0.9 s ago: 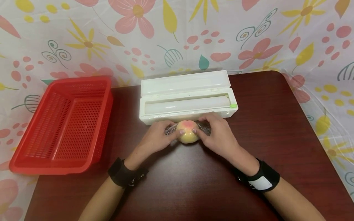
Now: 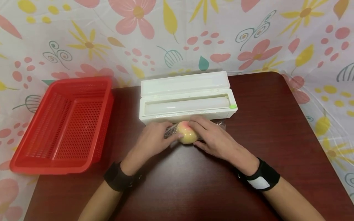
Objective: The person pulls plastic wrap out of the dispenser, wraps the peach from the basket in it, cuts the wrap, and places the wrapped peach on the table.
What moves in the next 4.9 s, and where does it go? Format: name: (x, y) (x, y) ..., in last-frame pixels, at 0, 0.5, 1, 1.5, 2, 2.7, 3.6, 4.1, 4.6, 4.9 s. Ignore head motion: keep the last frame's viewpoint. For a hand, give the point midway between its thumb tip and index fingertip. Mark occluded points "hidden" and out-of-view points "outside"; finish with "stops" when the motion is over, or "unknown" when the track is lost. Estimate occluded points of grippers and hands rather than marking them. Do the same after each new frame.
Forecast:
left hand: (183, 133) (191, 136) (190, 134) (187, 133) stops

